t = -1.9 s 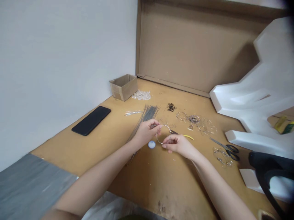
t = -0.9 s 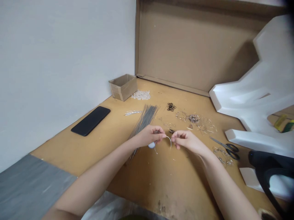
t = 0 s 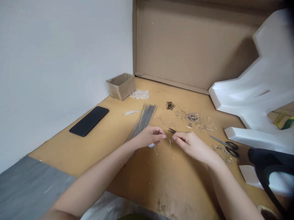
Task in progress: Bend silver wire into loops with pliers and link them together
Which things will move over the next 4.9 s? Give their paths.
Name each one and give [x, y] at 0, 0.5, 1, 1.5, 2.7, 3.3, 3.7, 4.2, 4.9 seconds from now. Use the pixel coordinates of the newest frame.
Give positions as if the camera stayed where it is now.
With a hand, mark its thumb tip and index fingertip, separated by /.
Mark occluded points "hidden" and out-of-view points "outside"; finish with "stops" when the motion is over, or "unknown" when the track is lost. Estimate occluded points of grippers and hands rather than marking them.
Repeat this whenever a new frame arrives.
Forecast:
silver wire loop: [163, 145] [161, 149] [161, 148] [162, 148] [162, 140] [162, 140] [161, 140] [158, 134] [159, 135]
left hand: [168, 136]/[163, 139] [169, 140]/[165, 142] [167, 140]/[166, 143] [167, 142]/[167, 144] [166, 133]/[166, 134] [166, 133]/[165, 134] [169, 137]/[168, 138] [163, 125]/[159, 127] [164, 127]/[160, 129]
right hand: [175, 137]/[175, 146] [173, 144]/[175, 151] [173, 143]/[174, 150] [174, 142]/[174, 147] [171, 136]/[175, 140] [169, 136]/[174, 142] [175, 135]/[174, 137] [163, 143]/[163, 140] [165, 135]/[167, 138]

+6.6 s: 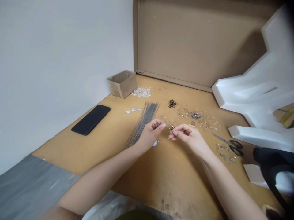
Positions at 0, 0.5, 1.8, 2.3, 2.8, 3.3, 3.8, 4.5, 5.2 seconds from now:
silver wire loop: [163, 133] [164, 135] [161, 134] [161, 134] [161, 134] [161, 132] [162, 132] [164, 132] [166, 139]
left hand: [166, 124]/[163, 127] [169, 125]/[165, 128] [162, 119]/[161, 124] [162, 119]/[161, 125] [161, 120]/[161, 125] [161, 120]/[162, 123] [162, 121]/[163, 124] [165, 123]/[166, 127] [175, 144]/[172, 141]
right hand: [173, 131]/[174, 133] [176, 131]/[176, 133] [161, 143]/[166, 137] [158, 143]/[164, 138] [160, 144]/[164, 140] [166, 142]/[168, 138] [168, 142]/[170, 135] [170, 136]/[173, 132] [172, 137]/[175, 134]

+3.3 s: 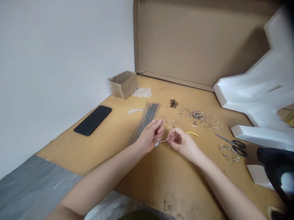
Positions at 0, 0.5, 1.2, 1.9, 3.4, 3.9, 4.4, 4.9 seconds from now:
silver wire loop: [163, 133] [163, 132] [165, 132] [168, 139] [166, 136] stops
left hand: [163, 120]/[163, 124] [163, 121]/[165, 124] [166, 123]/[167, 127] [177, 144]/[173, 142] [175, 134]/[172, 137] [174, 133]/[171, 136] [175, 136]/[171, 137] [173, 132]/[170, 135]
right hand: [168, 142]/[170, 138] [170, 142]/[171, 136] [172, 137]/[174, 132] [174, 137]/[176, 135] [176, 135]/[175, 137] stops

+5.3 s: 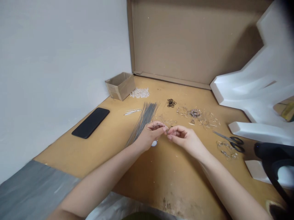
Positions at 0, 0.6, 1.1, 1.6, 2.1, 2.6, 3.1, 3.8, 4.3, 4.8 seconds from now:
silver wire loop: [161, 130] [160, 130] [164, 131] [166, 129] [164, 131] [164, 130] [165, 130] [167, 122] [165, 123] [166, 138]
left hand: [168, 128]/[164, 129] [167, 128]/[165, 130] [166, 126]/[166, 126] [166, 134]/[169, 134] [164, 133]/[166, 134] [164, 135]/[164, 136] [164, 137]/[164, 139] [165, 132]/[166, 134] [163, 129]/[164, 123] [163, 128]/[166, 118]
right hand: [168, 137]/[169, 135] [167, 135]/[167, 135] [169, 132]/[171, 133] [170, 131]/[171, 132] [169, 134]/[166, 134] [169, 136]/[166, 136] [171, 137]/[170, 142] [171, 132]/[169, 134] [173, 132]/[172, 134] [174, 138]/[173, 142]

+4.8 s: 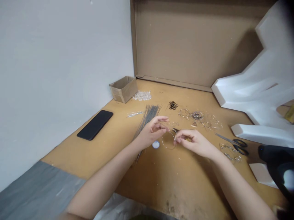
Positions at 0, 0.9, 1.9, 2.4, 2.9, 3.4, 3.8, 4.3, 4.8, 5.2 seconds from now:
silver wire loop: [169, 140] [169, 137] [170, 130] [170, 130] [169, 135] [174, 147] [173, 147] [171, 138] stops
left hand: [166, 130]/[168, 120] [168, 128]/[166, 131] [169, 130]/[168, 130] [168, 129]/[167, 131] [168, 131]/[166, 134] [171, 140]/[169, 142] [173, 137]/[171, 138] [169, 130]/[166, 131] stops
right hand: [176, 140]/[175, 144] [177, 138]/[175, 138] [178, 132]/[178, 134] [178, 132]/[178, 134] [178, 132]/[177, 133] [176, 134]/[176, 138] [176, 134]/[176, 138] [178, 132]/[177, 137] [176, 136]/[176, 137] [176, 136]/[175, 138]

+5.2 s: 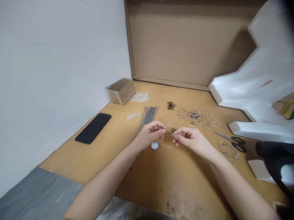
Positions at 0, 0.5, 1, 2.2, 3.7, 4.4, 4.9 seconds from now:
silver wire loop: [168, 138] [168, 139] [165, 140] [162, 139] [160, 141] stops
yellow-handled needle-nose pliers: [183, 135] [183, 135] [183, 135] [184, 137] [186, 141] [186, 142] [187, 143]
left hand: [167, 130]/[165, 130] [167, 132]/[166, 132] [168, 133]/[164, 135] [166, 133]/[164, 136] [164, 135]/[163, 138] stops
right hand: [173, 136]/[173, 138] [172, 138]/[171, 140] [171, 139]/[170, 140] [189, 141]/[185, 134] [193, 144]/[190, 145] [193, 145]/[190, 147] [193, 148]/[189, 150]

